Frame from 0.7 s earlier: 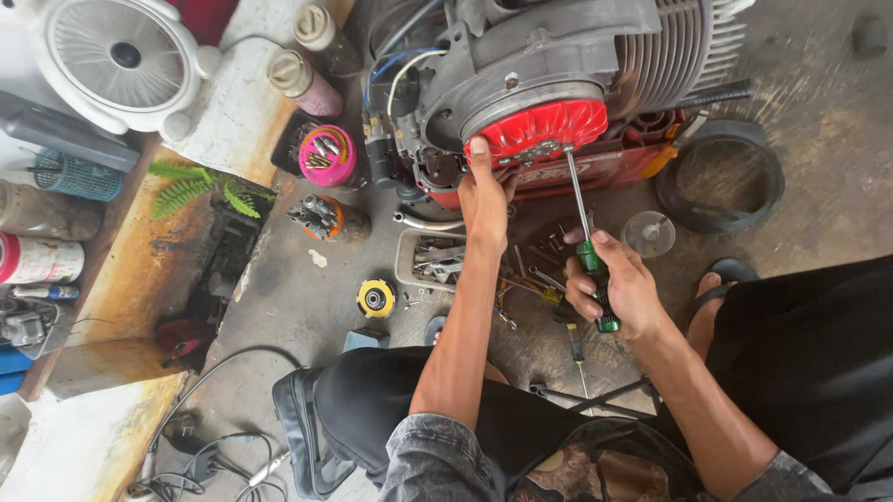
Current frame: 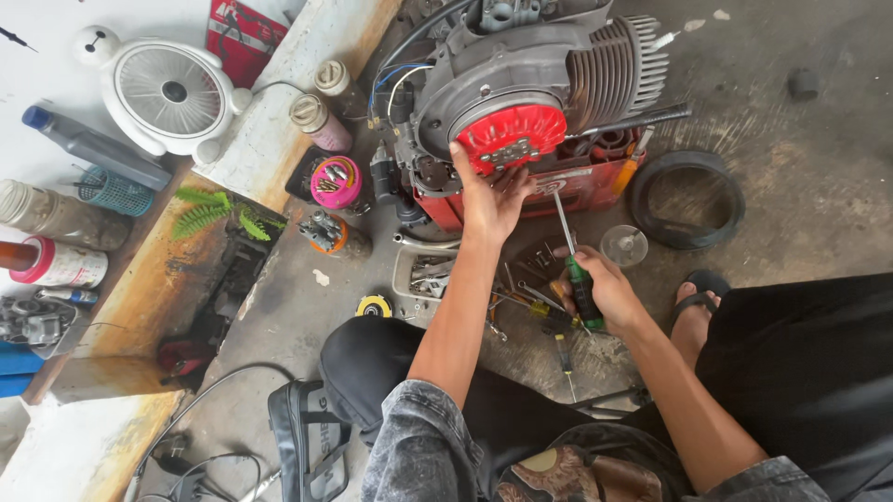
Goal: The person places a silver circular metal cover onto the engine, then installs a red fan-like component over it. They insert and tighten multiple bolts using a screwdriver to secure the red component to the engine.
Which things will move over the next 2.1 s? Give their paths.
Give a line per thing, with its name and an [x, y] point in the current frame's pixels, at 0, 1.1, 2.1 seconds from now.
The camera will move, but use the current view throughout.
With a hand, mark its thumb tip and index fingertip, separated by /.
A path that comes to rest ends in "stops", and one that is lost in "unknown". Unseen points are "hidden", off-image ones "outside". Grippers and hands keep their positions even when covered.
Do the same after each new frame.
left hand: [447, 141]/[495, 169] [478, 113]/[493, 149] [470, 156]/[538, 160]

